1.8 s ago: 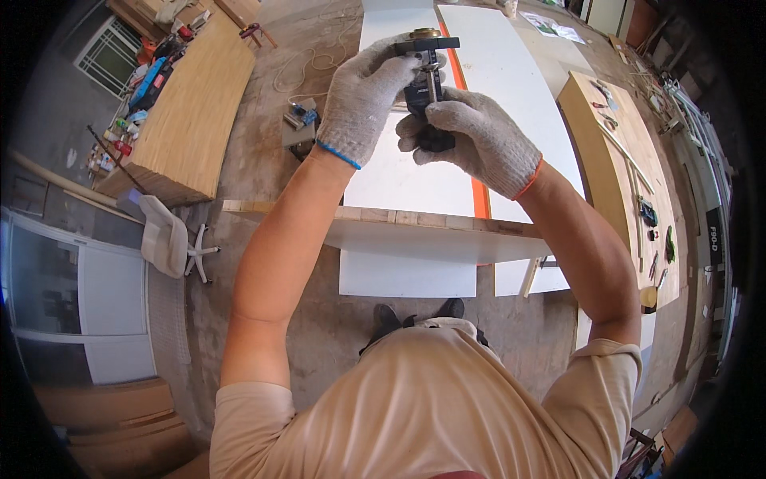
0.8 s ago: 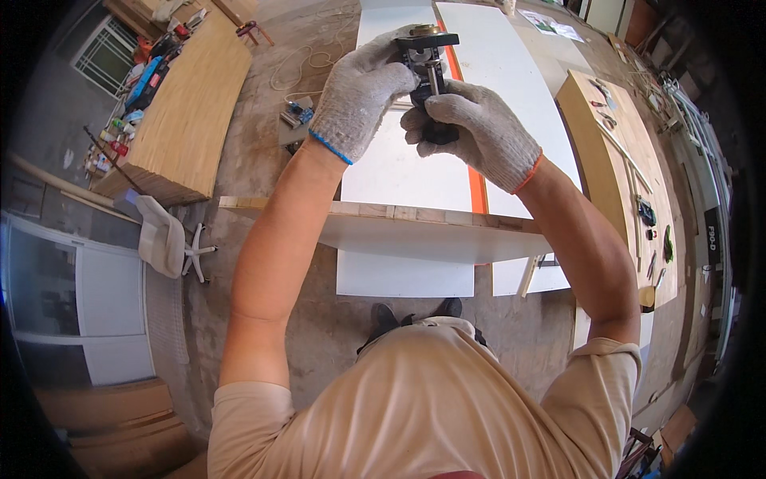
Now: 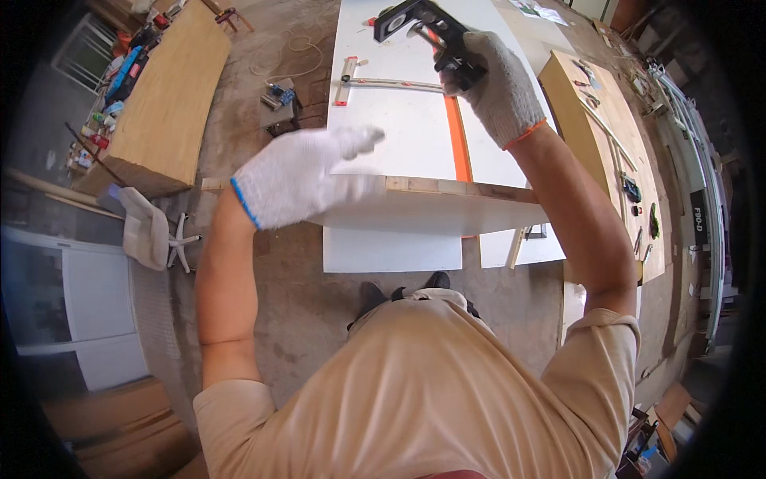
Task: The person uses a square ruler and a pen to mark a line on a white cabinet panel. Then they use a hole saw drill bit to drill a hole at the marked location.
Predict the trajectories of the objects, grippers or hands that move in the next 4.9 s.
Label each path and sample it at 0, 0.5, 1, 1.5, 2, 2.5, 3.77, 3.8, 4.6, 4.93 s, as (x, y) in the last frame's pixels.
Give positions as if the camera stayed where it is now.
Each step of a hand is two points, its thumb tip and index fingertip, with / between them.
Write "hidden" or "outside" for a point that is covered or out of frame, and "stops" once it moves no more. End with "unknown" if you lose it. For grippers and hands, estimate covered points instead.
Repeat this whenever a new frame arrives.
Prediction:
black drill guide clamp with brass bushing: (438, 29) (492, 65) (443, 178) (432, 183) (431, 189) (425, 192) (430, 122) (429, 117) (377, 125) (363, 145)
white cabinet panel: (407, 206) (397, 197) (393, 208) (397, 217) (388, 223) (385, 225) (401, 198) stops
left hand: (375, 178)/(373, 130) (369, 177)/(348, 164) (377, 193)/(362, 167) (383, 189)/(403, 122) (387, 180)/(420, 126) (379, 180)/(413, 134) (377, 156)/(392, 114) (377, 157)/(391, 113) (402, 187)/(358, 138) (386, 178)/(347, 159)
right hand: (466, 33)/(447, 39) (513, 121)/(525, 69) (439, 223)/(469, 181) (427, 221)/(442, 180) (426, 241)/(439, 245) (428, 232)/(413, 261) (483, 99)/(470, 146) (477, 93)/(466, 142) (378, 84)/(407, 112) (356, 98)/(390, 114)

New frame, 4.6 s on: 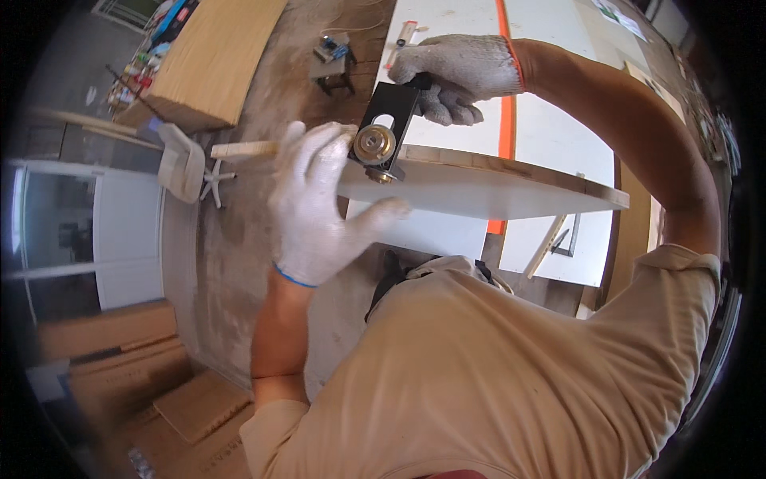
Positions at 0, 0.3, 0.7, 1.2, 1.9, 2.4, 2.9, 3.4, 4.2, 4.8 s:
black drill guide clamp with brass bushing: (387, 120) (369, 139) (359, 155) (354, 161) (350, 164) (351, 166) (360, 157) (364, 169) (402, 183) (402, 185)
white cabinet panel: (431, 182) (431, 182) (431, 182) (431, 182) (431, 182) (431, 182) (431, 182) (431, 182) (457, 217) (445, 209)
left hand: (400, 194)/(358, 136) (390, 178)/(345, 155) (386, 195)/(347, 175) (375, 199)/(336, 179) (368, 205)/(327, 181) (377, 205)/(328, 184) (383, 199)/(333, 172) (389, 214)/(328, 163) (366, 231)/(390, 150) (366, 232)/(385, 149)
right hand: (393, 74)/(426, 108) (367, 87)/(409, 106) (369, 92)/(363, 113) (362, 104)/(370, 119) (363, 108)/(366, 123) (346, 99)/(352, 122) (368, 95)/(347, 114) (365, 109)/(362, 109) (439, 250)/(435, 200) (410, 245)/(407, 203)

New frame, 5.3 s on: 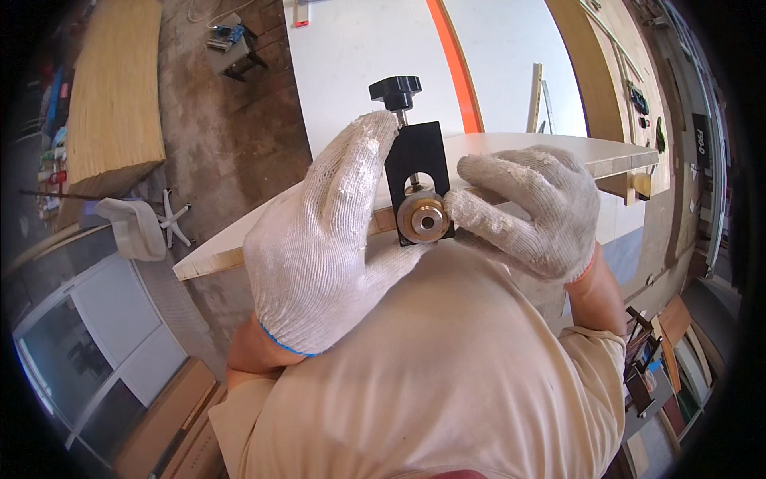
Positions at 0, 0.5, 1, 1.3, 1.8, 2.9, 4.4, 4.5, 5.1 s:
black drill guide clamp with brass bushing: (418, 169) (424, 168) (430, 178) (421, 178) (422, 171) (420, 170) (433, 200) (434, 203) (400, 205)
white cabinet panel: (452, 171) (409, 193) (409, 196) (394, 197) (398, 192) (453, 175) (470, 191) (469, 195) (440, 184)
left hand: (398, 238)/(384, 122) (408, 235)/(377, 118) (408, 245)/(379, 131) (414, 241)/(385, 125) (414, 235)/(381, 118) (408, 236)/(392, 119) (422, 259)/(412, 156) (421, 262)/(414, 158) (401, 263)/(378, 160)
right hand: (464, 222)/(443, 204) (466, 226)/(464, 180) (468, 230)/(466, 196) (463, 229)/(458, 196) (461, 222)/(454, 189) (377, 111)/(358, 96) (376, 145)/(359, 115) (373, 143)/(366, 126) (361, 146)/(379, 152)

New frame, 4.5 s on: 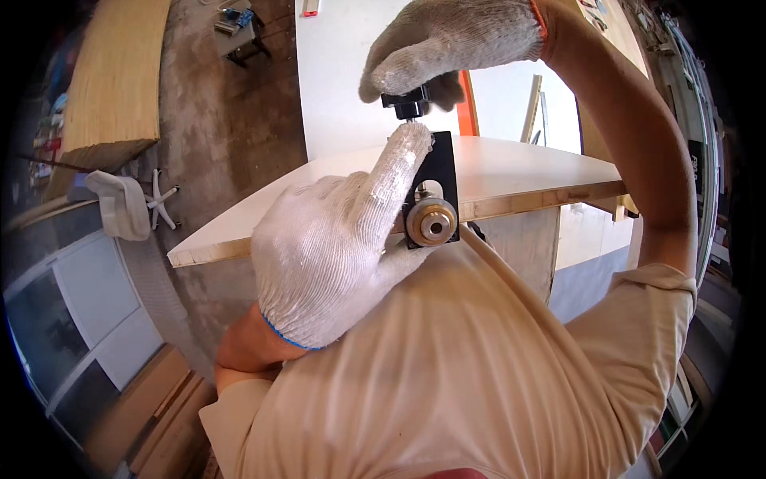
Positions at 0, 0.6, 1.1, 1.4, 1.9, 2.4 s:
black drill guide clamp with brass bushing: (433, 175) (398, 178) (374, 165) (392, 169) (413, 85) (501, 90)
white cabinet panel: (464, 182) (471, 178) (462, 180) (456, 184) (501, 149) (524, 149)
left hand: (414, 239)/(418, 125) (393, 241)/(381, 129) (386, 228)/(371, 116) (398, 226)/(392, 115) (409, 143)/(404, 53) (558, 91)/(540, 27)
right hand: (382, 103)/(371, 100) (367, 110)/(381, 126) (317, 115)/(346, 114) (359, 117)/(380, 106) (691, 158)/(667, 134) (595, 256)/(585, 254)

